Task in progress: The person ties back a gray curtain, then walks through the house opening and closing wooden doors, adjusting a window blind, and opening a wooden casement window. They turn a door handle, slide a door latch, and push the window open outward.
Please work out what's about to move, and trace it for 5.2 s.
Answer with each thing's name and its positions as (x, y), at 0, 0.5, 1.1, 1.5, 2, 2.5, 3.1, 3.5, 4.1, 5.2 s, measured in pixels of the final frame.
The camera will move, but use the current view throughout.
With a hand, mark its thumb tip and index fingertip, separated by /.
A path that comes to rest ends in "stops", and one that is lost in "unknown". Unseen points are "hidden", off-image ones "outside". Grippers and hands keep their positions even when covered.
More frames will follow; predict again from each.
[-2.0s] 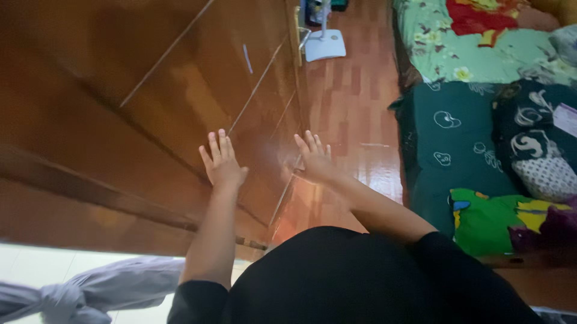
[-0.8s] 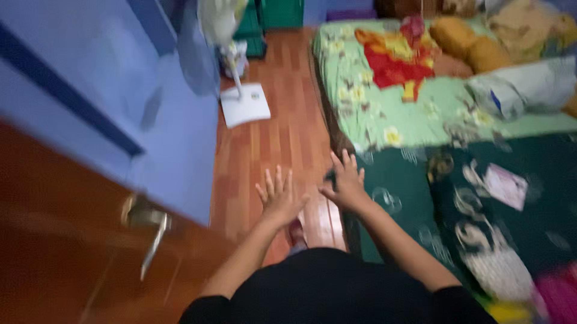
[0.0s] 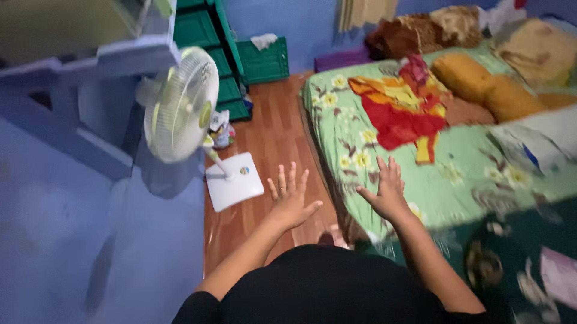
beige curtain: (366, 14) (366, 14) (366, 14) (366, 14) (366, 14) (366, 14) outside outside outside outside
left hand: (320, 207)/(304, 172) (307, 117)/(293, 94) (309, 45)/(303, 26) (313, 23)/(312, 7) (307, 13)/(304, 3) outside outside outside outside outside
right hand: (358, 191)/(381, 157) (326, 109)/(337, 80) (322, 53)/(337, 31) (340, 36)/(355, 19) (347, 1)/outside outside outside outside outside outside

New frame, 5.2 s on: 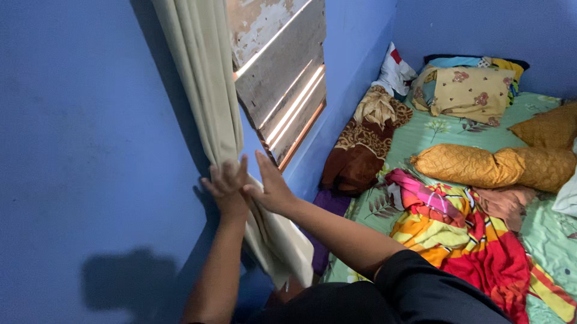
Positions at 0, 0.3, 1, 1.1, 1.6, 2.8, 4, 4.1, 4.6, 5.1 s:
beige curtain: (212, 108) (219, 99) (226, 95) (225, 95) (248, 102) (248, 102) hidden hidden hidden hidden
left hand: (241, 171)/(241, 158) (252, 163)/(247, 139) (269, 149)/(264, 118) (273, 155)/(266, 128) (367, 236)/(352, 194) outside unknown
right hand: (245, 188)/(258, 152) (267, 160)/(285, 131) (295, 159)/(317, 122) (299, 163)/(314, 126) (383, 209)/(405, 175) outside unknown

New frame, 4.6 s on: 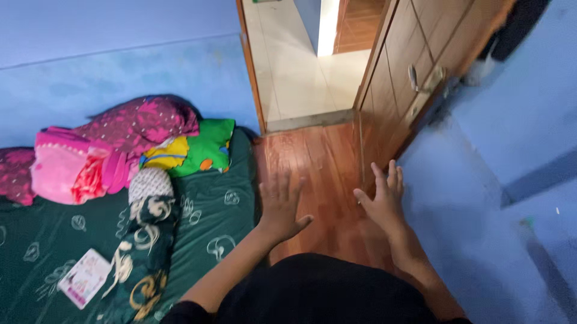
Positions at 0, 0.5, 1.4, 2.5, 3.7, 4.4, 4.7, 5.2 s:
brown wooden door with horizontal grooves: (417, 67) (425, 36) (474, 42) (480, 50) (433, 22) (425, 23) (421, 18) (417, 31)
left hand: (311, 219)/(300, 177) (305, 136)/(304, 102) (387, 81)/(412, 77) (363, 77)/(364, 85) (318, 54)/(318, 50) (311, 44)/(301, 49) (313, 35)/(300, 42) (310, 24)/(303, 30)
right hand: (356, 193)/(374, 164) (385, 100)/(406, 81) (421, 102)/(416, 120) (347, 95)/(341, 101) (319, 55)/(314, 61) (316, 54)/(313, 59) (308, 48)/(309, 54) (311, 47)/(309, 53)

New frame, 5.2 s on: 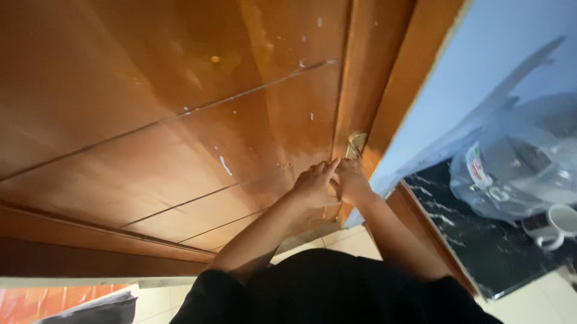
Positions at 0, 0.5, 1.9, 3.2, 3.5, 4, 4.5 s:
brown wooden door with horizontal grooves: (207, 131) (227, 127) stops
left hand: (339, 203)/(338, 156) (256, 237)/(221, 213) outside unknown
right hand: (329, 182)/(328, 167) (240, 226)/(225, 200) outside unknown

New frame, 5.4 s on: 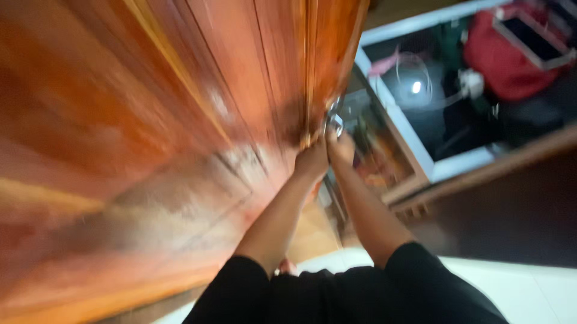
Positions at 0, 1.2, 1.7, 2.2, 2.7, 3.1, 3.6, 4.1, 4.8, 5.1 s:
glossy reddish-orange wooden door: (180, 135) (219, 167) (226, 160) (199, 143) (188, 106) (188, 106) hidden hidden hidden hidden
left hand: (325, 150)/(321, 142) (351, 194)/(348, 190) (351, 184)/(347, 181) (324, 188)/(317, 173) (180, 321)/(157, 323) outside outside outside outside outside
right hand: (327, 124)/(330, 128) (355, 173)/(353, 181) (356, 164)/(355, 170) (356, 145)/(346, 151) (224, 238)/(222, 233) outside outside outside outside outside

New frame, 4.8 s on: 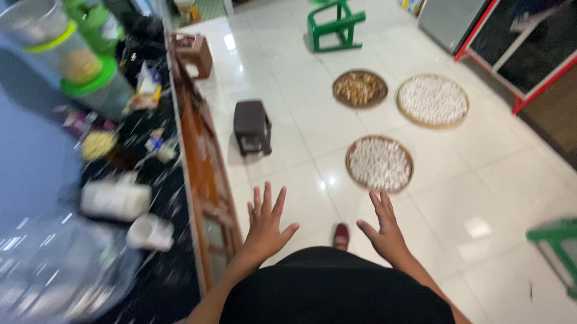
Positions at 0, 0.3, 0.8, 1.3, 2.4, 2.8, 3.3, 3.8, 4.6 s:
left hand: (296, 224)/(282, 186) (307, 152)/(288, 123) (275, 102)/(251, 81) (275, 46)/(259, 29) outside outside outside outside outside
right hand: (358, 223)/(371, 192) (361, 146)/(369, 121) (318, 76)/(321, 54) (305, 37)/(309, 24) outside outside outside outside outside

